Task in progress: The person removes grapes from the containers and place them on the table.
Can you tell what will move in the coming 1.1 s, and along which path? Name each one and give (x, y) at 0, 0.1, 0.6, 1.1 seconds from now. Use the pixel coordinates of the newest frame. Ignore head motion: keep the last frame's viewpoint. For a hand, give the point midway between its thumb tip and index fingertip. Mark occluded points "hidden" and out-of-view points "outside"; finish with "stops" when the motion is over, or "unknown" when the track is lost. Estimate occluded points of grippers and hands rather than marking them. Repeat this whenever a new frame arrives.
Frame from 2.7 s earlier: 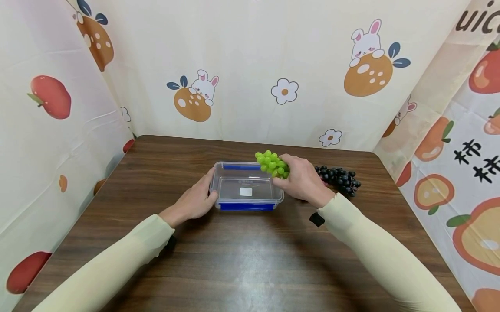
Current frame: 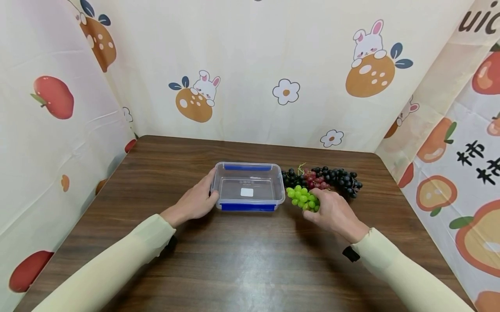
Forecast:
bunch of green grapes: (303, 198) (303, 200) (302, 207) (301, 211)
right hand: (309, 206) (309, 208) (307, 216) (305, 219)

